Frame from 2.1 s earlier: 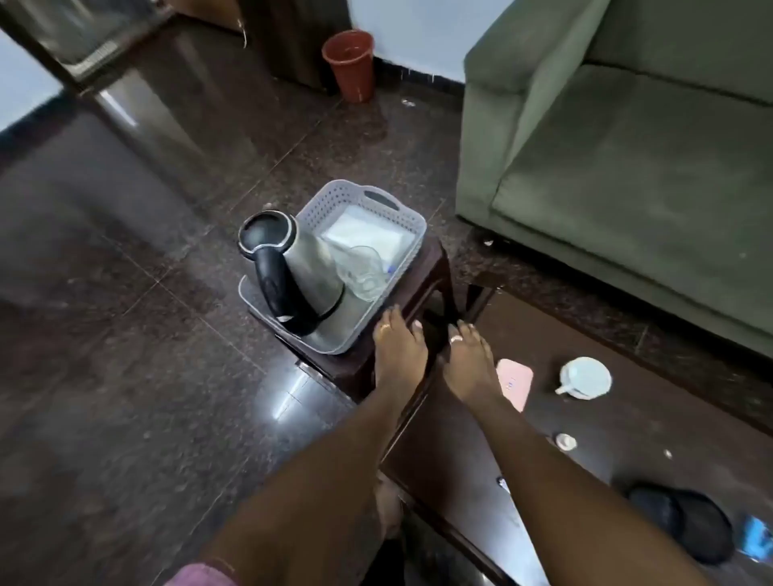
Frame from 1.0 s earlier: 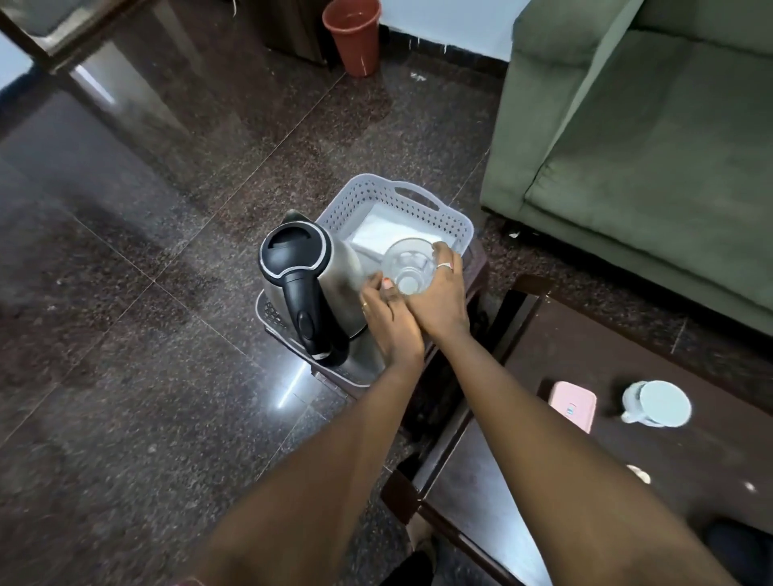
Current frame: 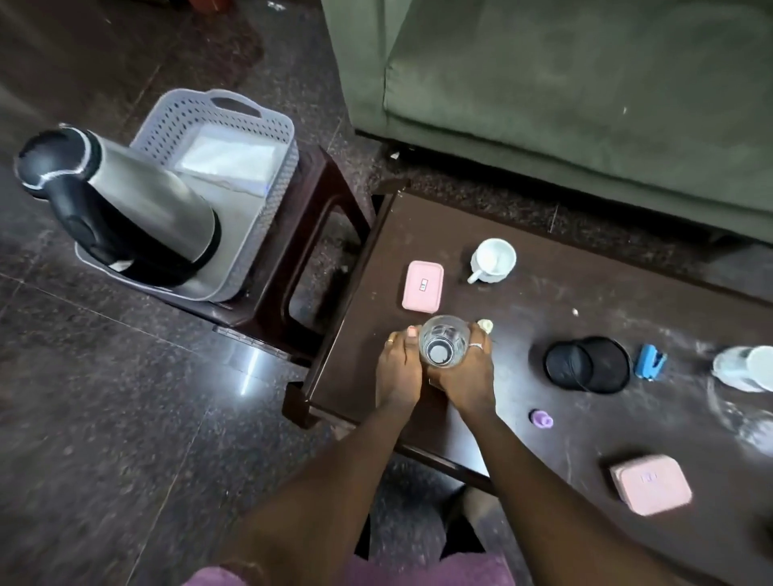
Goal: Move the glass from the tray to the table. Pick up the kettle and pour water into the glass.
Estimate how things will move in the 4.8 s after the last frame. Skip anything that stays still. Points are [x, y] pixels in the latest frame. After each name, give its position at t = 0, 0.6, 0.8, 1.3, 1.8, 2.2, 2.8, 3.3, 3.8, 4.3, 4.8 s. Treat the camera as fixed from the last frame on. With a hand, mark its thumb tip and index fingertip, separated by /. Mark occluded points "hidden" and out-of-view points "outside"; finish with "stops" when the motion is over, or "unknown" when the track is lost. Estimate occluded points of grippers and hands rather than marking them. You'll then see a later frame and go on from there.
clear drinking glass: [443, 342] [435, 327] [434, 327] [431, 322] [431, 322] [431, 322] [431, 322] [431, 322] [433, 330] stops
steel kettle with black handle: [124, 208] [124, 208] [124, 208] [124, 208] [116, 202] [124, 198] [254, 134] [535, 324] [533, 392] [526, 385] [526, 384]
left hand: [406, 331]/[416, 332] [403, 315]/[412, 318] [399, 310]/[406, 312] [226, 266]/[226, 250] [154, 303]/[139, 292] [153, 297]/[121, 274] [229, 250]/[206, 219] [411, 328]/[395, 286] [439, 360]/[411, 305] [430, 349]/[416, 306] [433, 350]/[416, 309]
right hand: [424, 365]/[456, 330] [416, 351]/[454, 314] [415, 345]/[467, 308] [230, 234]/[237, 238] [62, 233]/[98, 242] [103, 226]/[106, 219] [253, 163]/[280, 154] [580, 340]/[613, 343] [537, 380]/[557, 383] [505, 358]/[534, 367] [499, 348]/[531, 354]

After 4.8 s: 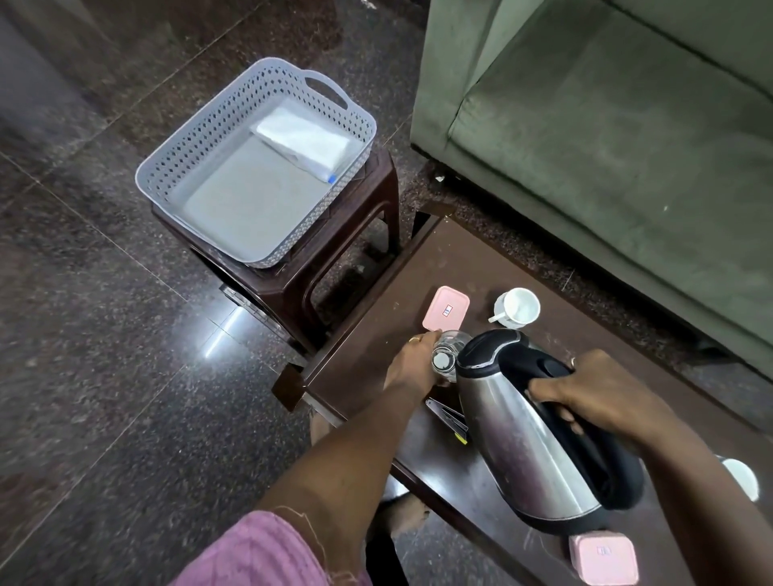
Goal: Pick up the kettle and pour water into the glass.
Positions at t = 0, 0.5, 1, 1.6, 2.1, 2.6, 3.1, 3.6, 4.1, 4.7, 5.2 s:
steel kettle with black handle: [537, 433] [541, 436] [540, 438] [543, 444] [546, 454] [548, 456] [549, 452] [547, 452] [546, 449] stops
right hand: [528, 394]/[560, 408] [532, 401]/[566, 417] [530, 400]/[563, 419] [530, 403]/[561, 421] [536, 412]/[562, 429] [535, 415]/[558, 431] [535, 411]/[560, 426] [533, 410]/[557, 425] [531, 408]/[555, 421] stops

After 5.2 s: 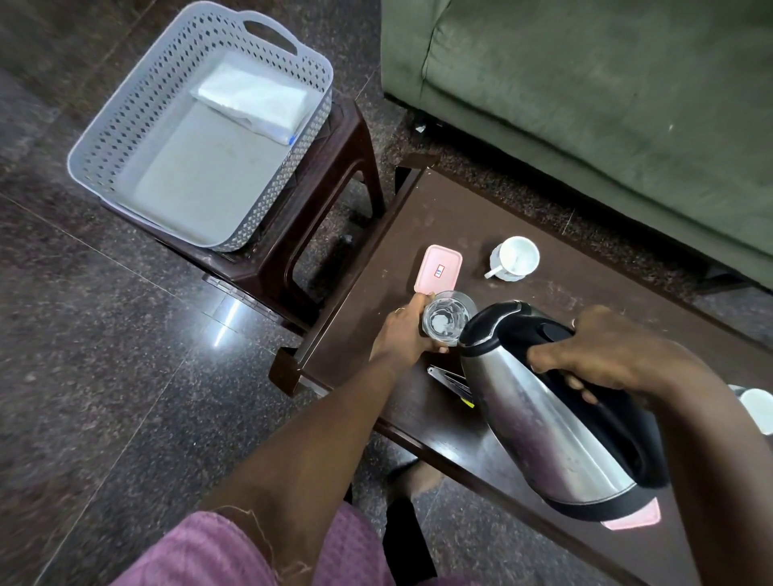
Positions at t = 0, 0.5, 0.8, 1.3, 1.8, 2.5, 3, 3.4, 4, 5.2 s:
steel kettle with black handle: [553, 411] [550, 411] [550, 412] [552, 412] [552, 411] [552, 409] [552, 409] [551, 409] [547, 411] [494, 348]
left hand: [443, 351]/[432, 302] [443, 349]/[431, 305] [444, 349]/[431, 304] [444, 350]/[431, 303] [445, 350]/[430, 303] [445, 350]/[430, 303] [445, 348]/[430, 302] [444, 350]/[430, 304] [445, 348]/[429, 304] [338, 293]/[336, 281]
right hand: [534, 364]/[563, 375] [526, 363]/[556, 375] [526, 365]/[559, 377] [528, 365]/[560, 377] [527, 363]/[560, 375] [527, 362]/[552, 369] [523, 361]/[553, 369] [523, 359]/[554, 370] [520, 361]/[547, 369] [518, 361]/[568, 364]

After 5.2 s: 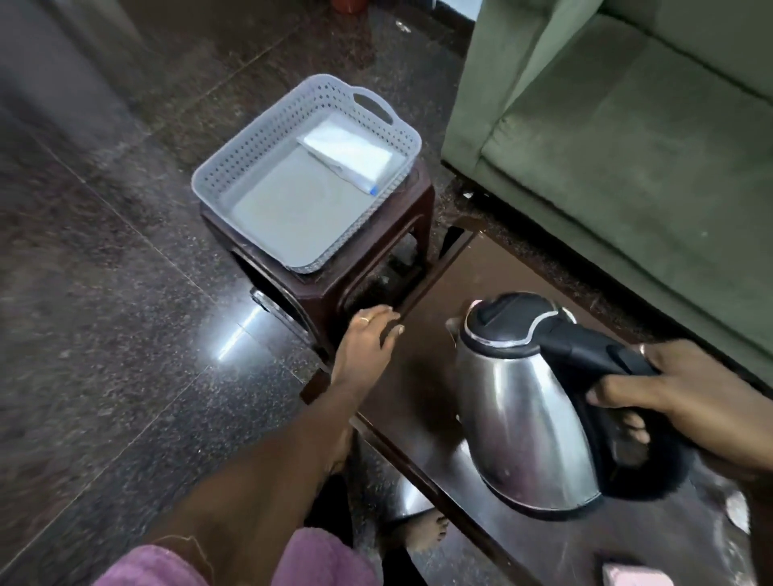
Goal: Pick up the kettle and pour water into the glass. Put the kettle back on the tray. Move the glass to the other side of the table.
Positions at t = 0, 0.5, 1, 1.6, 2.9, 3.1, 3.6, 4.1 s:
clear drinking glass: hidden [476, 369] [476, 369] hidden [484, 369] [511, 378] [669, 398] [676, 389]
steel kettle with black handle: [541, 402] [425, 197] [322, 144] [304, 170] [266, 178] stops
left hand: [397, 327]/[395, 316] [249, 253]/[241, 233] [244, 218]/[215, 201] [245, 232]/[222, 205] [454, 354]/[478, 325] [483, 351]/[514, 326] [628, 386]/[658, 369] [639, 393]/[660, 370]
right hand: [587, 409]/[627, 421] [431, 200]/[454, 212] [297, 136]/[314, 148] [286, 168]/[307, 188] [467, 391]/[485, 341] [489, 392]/[517, 349] [647, 408]/[685, 369] [653, 401]/[682, 363]

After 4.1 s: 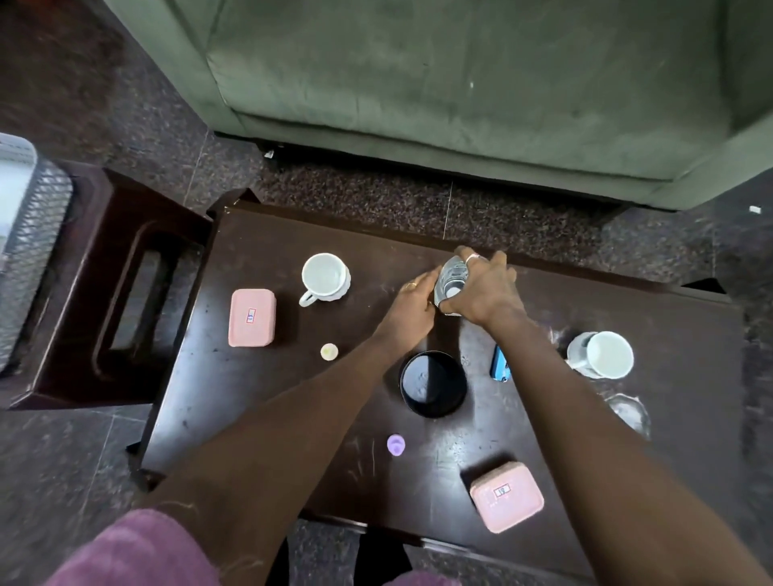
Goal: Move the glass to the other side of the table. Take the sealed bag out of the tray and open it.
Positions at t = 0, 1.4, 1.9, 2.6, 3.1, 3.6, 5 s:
left hand: [424, 306]/[439, 268] [417, 304]/[434, 267] [414, 301]/[430, 263] [420, 308]/[421, 300] [341, 319]/[338, 314] outside outside
right hand: [438, 306]/[457, 249] [437, 302]/[456, 251] [439, 301]/[458, 247] [431, 316]/[454, 268] [347, 327]/[378, 283] [26, 203]/[38, 181] outside

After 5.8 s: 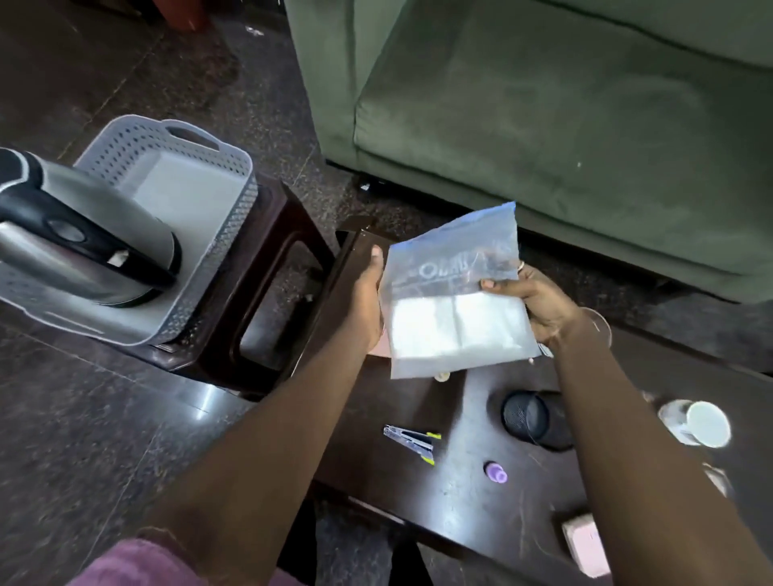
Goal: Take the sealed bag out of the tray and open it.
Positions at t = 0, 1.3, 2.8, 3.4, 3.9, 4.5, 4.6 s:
zip bag with blue seal: [455, 294] [418, 354] [385, 364] [378, 375] [371, 351] [384, 296] [379, 306]
left hand: [384, 253]/[414, 265] [396, 300]/[400, 294] [348, 311]/[349, 306] [336, 320]/[337, 319] [370, 314]/[367, 300] [359, 266]/[379, 247] [357, 271]/[372, 251]
right hand: [478, 290]/[467, 263] [426, 303]/[419, 293] [423, 340]/[423, 311] [425, 346]/[415, 338] [425, 318]/[382, 314] [414, 314]/[406, 311] [412, 322]/[406, 319]

